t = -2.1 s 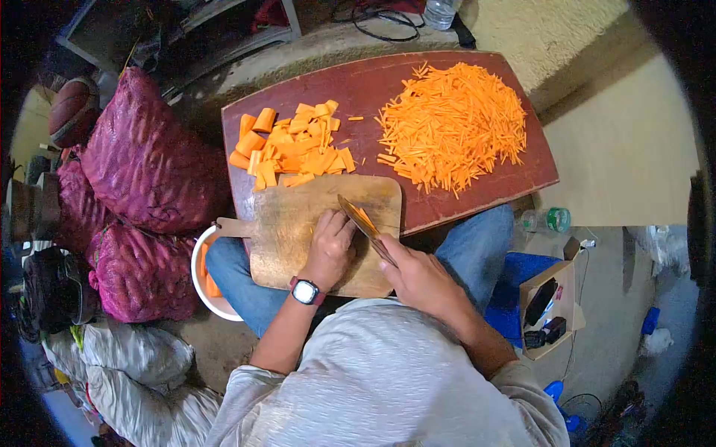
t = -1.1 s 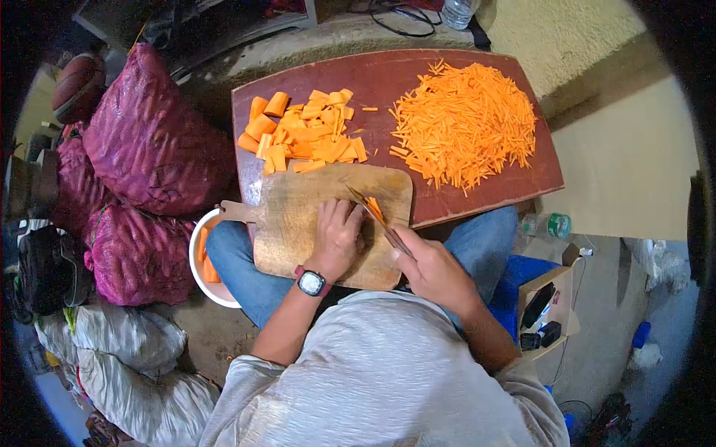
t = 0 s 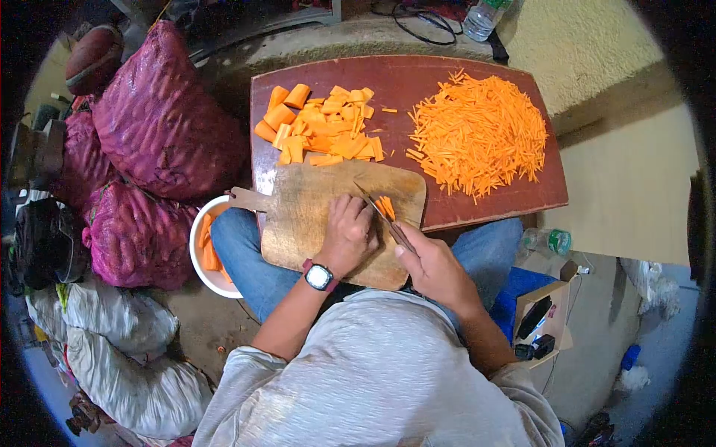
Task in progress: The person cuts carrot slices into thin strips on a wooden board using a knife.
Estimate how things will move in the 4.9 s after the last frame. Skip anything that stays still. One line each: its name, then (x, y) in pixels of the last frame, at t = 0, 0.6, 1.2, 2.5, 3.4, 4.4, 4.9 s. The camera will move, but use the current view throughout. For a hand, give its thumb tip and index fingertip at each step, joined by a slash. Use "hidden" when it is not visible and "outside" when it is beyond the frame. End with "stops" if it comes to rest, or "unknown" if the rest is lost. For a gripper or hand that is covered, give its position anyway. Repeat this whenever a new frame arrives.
kitchen knife with patterned blade: (381, 212) (390, 225) (412, 199) stops
left hand: (370, 231)/(372, 211) (368, 225)/(367, 212) (352, 190)/(351, 184) (330, 133)/(330, 116) (336, 129)/(337, 114) (325, 184)/(319, 174) (353, 193)/(342, 181)
right hand: (401, 252)/(398, 227) (408, 266)/(405, 243) (433, 229)/(428, 209) (418, 240)/(419, 222) stops

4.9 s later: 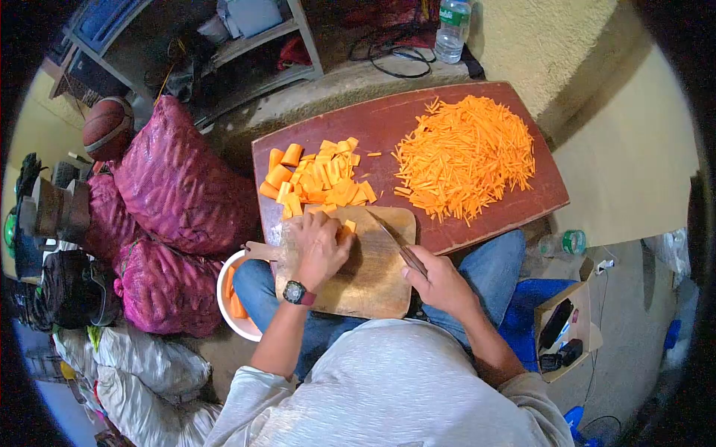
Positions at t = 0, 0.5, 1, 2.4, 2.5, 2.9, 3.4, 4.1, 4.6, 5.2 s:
kitchen knife with patterned blade: (393, 235) (382, 246) (389, 262) (381, 259) (370, 249) (369, 249) (382, 260) (374, 254) (370, 250) (367, 249)
orange carrot slice: (347, 229) (377, 249) (383, 254) (381, 252) (377, 247) (377, 248) (380, 251) (378, 249) stops
left hand: (348, 235)/(337, 226) (380, 266)/(376, 254) (370, 273)/(378, 257) (368, 272)/(374, 255) stops
right hand: (404, 270)/(405, 253) (398, 275)/(394, 265) (410, 303)/(410, 273) (400, 293)/(399, 272) (392, 284)/(391, 262) (391, 282)/(388, 257) (396, 291)/(398, 269) (393, 288)/(391, 264) (390, 282)/(387, 256) (387, 279)/(385, 258)

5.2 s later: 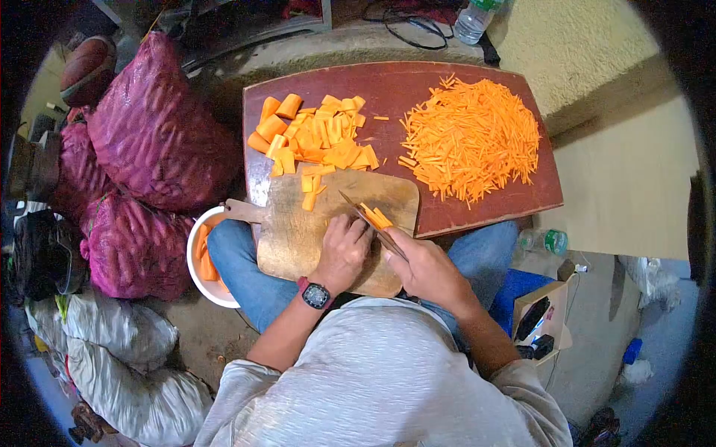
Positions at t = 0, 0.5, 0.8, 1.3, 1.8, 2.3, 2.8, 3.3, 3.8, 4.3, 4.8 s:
kitchen knife with patterned blade: (369, 220) (372, 225) (375, 227) (369, 221) (379, 236) (460, 145) (409, 187) (411, 194) (409, 205) (394, 238) (390, 241)
left hand: (366, 243)/(371, 226) (365, 244)/(369, 227) (366, 244)/(369, 228) (369, 246)/(370, 229) (355, 225)/(353, 225) (357, 226)/(354, 225) (353, 182)/(348, 174) (344, 160)/(345, 142) (370, 238)/(381, 228) (351, 242)/(357, 230) (356, 256)/(366, 235)
right hand: (389, 256)/(387, 232) (393, 260)/(391, 237) (394, 263)/(392, 238) (386, 251)/(382, 227) (399, 266)/(395, 245) (466, 174)/(467, 157) (424, 214)/(418, 197) (417, 218)/(414, 202) (414, 225)/(411, 209) (411, 269)/(406, 251) (404, 273)/(401, 251)

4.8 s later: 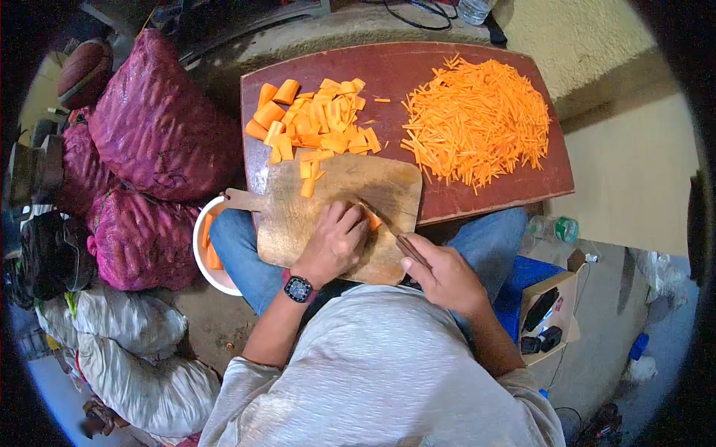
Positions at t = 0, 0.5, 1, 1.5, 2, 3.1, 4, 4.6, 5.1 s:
kitchen knife with patterned blade: (390, 228) (368, 215) (369, 215) (373, 223) (372, 223) (369, 223) (365, 228) (389, 201) (441, 159)
left hand: (357, 243)/(366, 221) (359, 241)/(365, 221) (357, 239)/(364, 220) (356, 239)/(362, 220) (356, 239)/(361, 220) (354, 235)/(359, 221) (351, 232)/(353, 217) (339, 217)/(336, 219) (407, 200)/(403, 193)
right hand: (404, 262)/(402, 239) (387, 251)/(387, 228) (394, 254)/(391, 231) (394, 258)/(391, 237) (391, 259)/(389, 236) (387, 256)/(386, 239) (386, 259)/(384, 237) (413, 228)/(403, 214) (461, 186)/(448, 184)

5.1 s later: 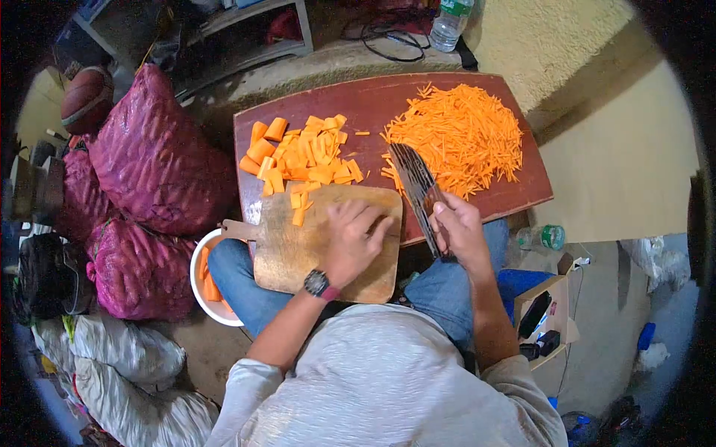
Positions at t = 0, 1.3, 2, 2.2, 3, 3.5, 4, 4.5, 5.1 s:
kitchen knife with patterned blade: (416, 181) (381, 236) (376, 236) (379, 225) (364, 249) (363, 249) (364, 249) (348, 239) (351, 244)
left hand: (388, 221)/(384, 215) (354, 168)/(357, 152) (306, 150)/(308, 134) (320, 200)/(322, 191) (352, 266)/(354, 247) (345, 265)/(350, 247) (344, 264)/(351, 247) (346, 264)/(350, 245) (343, 262)/(346, 242)
right hand: (435, 203)/(424, 203) (396, 268)/(398, 247) (387, 276)/(390, 256) (395, 261)/(395, 239) (386, 289)/(384, 263) (387, 287)/(386, 261) (387, 285)/(382, 264) (374, 271)/(370, 248) (373, 275)/(369, 252)

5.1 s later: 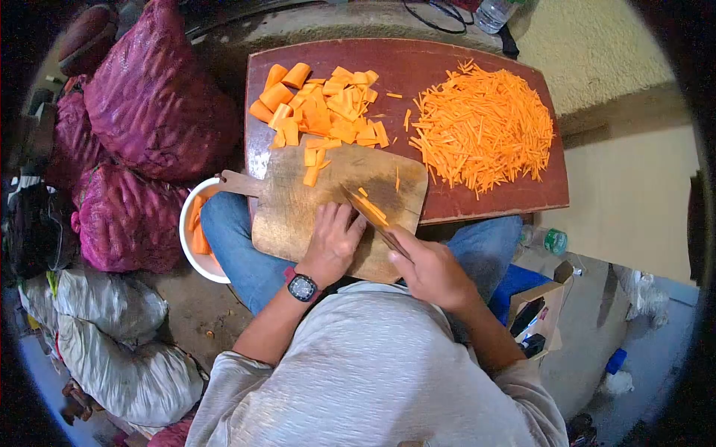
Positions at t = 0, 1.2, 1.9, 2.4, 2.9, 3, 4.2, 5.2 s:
kitchen knife with patterned blade: (370, 217) (372, 220) (373, 224) (361, 211) (364, 217) (360, 213) (357, 211) (368, 206)
orange carrot slice: (371, 209) (370, 210) (369, 210) (367, 207) (369, 209) (368, 207) (366, 205) (361, 219)
left hand: (355, 235)/(363, 213) (353, 234)/(358, 211) (353, 234)/(355, 213) (354, 238)/(360, 215) (354, 237)/(357, 214) (353, 237)/(357, 214) (348, 232)/(354, 212) (344, 224)/(346, 210)
right hand: (390, 256)/(388, 229) (397, 256)/(392, 235) (390, 253)/(387, 229) (390, 247)/(385, 225) (390, 252)/(386, 228) (387, 251)/(382, 228) (383, 243)/(379, 220) (393, 242)/(385, 219)

